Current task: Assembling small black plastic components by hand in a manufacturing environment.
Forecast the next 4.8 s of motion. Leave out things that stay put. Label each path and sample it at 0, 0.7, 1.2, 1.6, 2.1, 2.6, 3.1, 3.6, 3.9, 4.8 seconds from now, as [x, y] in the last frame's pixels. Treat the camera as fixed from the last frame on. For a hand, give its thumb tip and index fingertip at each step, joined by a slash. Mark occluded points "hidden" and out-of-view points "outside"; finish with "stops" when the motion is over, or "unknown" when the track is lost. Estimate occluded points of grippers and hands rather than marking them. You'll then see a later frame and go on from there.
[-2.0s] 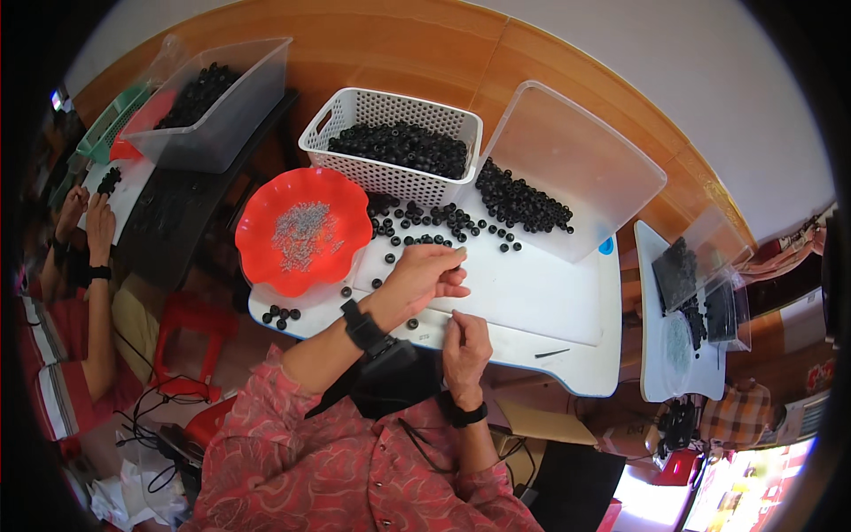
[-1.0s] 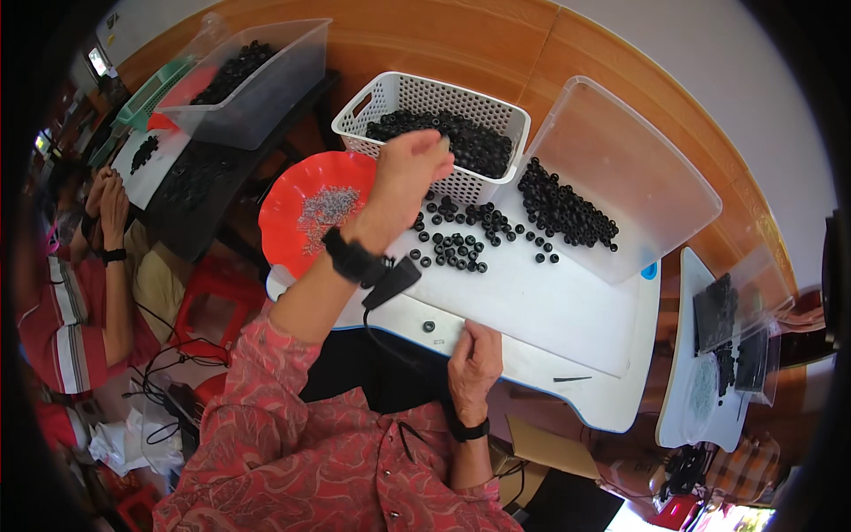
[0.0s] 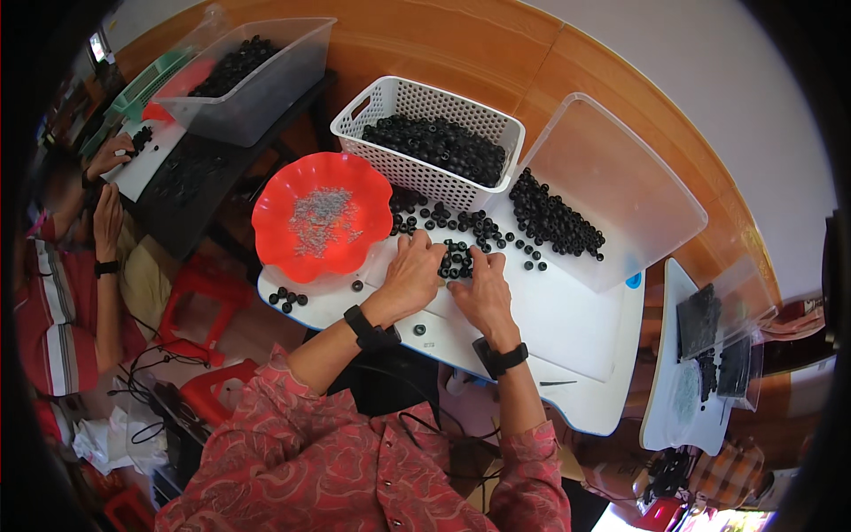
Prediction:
first bunch of black plastic wheels: [456, 261] [457, 267] [470, 269] [539, 242] hidden hidden hidden hidden hidden hidden
second bunch of black plastic wheels: [476, 227] [476, 227] [476, 227] [476, 227] [476, 227] [476, 227] [487, 232] [499, 238] [500, 244] [568, 213]
left hand: [436, 285]/[438, 251] [444, 284]/[454, 256] [462, 272]/[463, 253] [536, 239]/[528, 227] [461, 231]/[459, 231] [436, 229]/[431, 222] [462, 235]/[458, 220] [479, 252]/[481, 221] [483, 260]/[489, 230] [563, 201]/[563, 190]
right hand: [456, 286]/[476, 250] [452, 286]/[465, 254] [456, 291]/[475, 256] [522, 258]/[531, 238] [539, 260]/[545, 253] [560, 285]/[572, 270] [555, 279]/[555, 265] [514, 272]/[524, 243] [498, 271]/[512, 241] [554, 231]/[560, 209]

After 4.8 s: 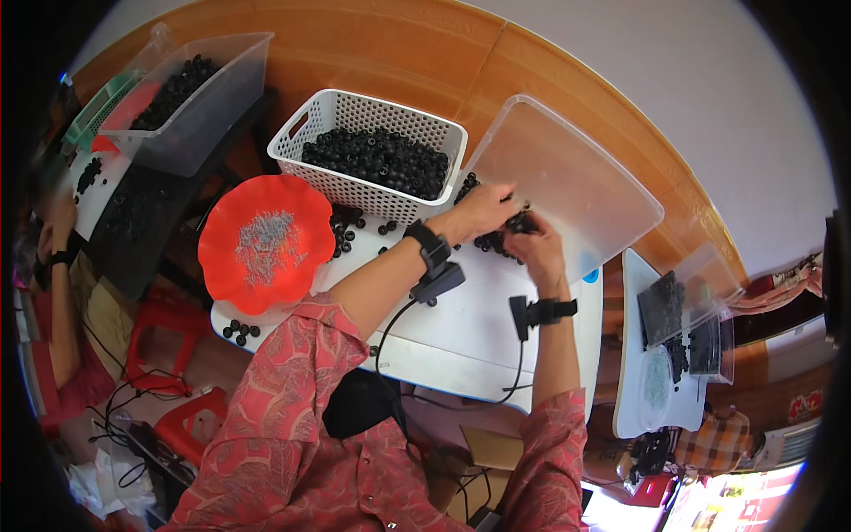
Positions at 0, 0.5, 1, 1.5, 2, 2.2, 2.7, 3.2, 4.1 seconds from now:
small handful of black plastic wheels: hidden [442, 236] [439, 244] [443, 250] [483, 235] hidden hidden hidden hidden
left hand: [515, 208]/[515, 196] [408, 238]/[405, 233] [429, 249]/[429, 237] [433, 253]/[431, 244] [479, 247]/[479, 230] [466, 244]/[463, 225] [428, 240]/[434, 223] [434, 238]/[435, 229] [433, 289]/[435, 277]
right hand: [508, 238]/[514, 215] [483, 259]/[483, 245] [450, 262]/[446, 247] [445, 262]/[445, 246] [486, 240]/[493, 233] [541, 229]/[559, 221] [593, 263]/[602, 265] [596, 279]/[603, 279] [445, 297]/[445, 276]

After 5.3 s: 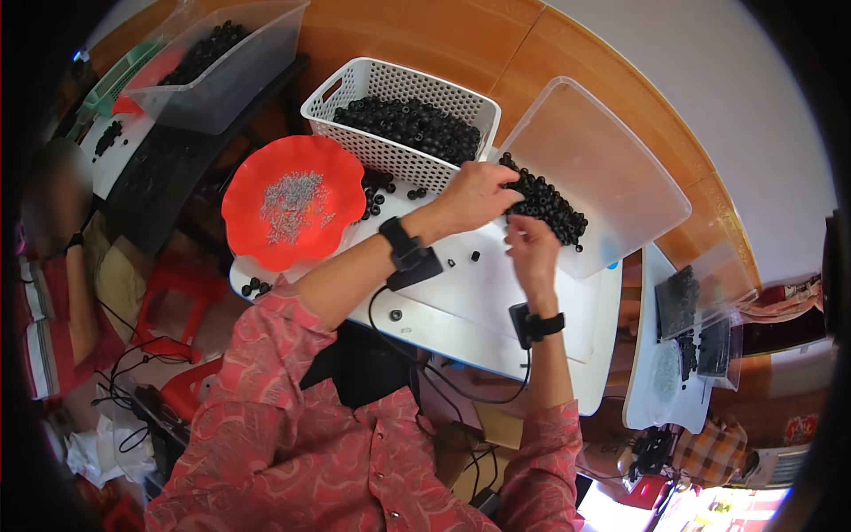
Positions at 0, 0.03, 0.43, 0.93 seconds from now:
single black plastic wheel: [475, 255] [475, 255] [527, 230] hidden
left hand: [519, 197]/[515, 186] [509, 199]/[505, 188] [413, 304]/[408, 292] [394, 317]/[393, 303]
right hand: [508, 230]/[511, 219] [498, 238]/[500, 226] [522, 239]/[524, 225] [461, 289]/[461, 282]

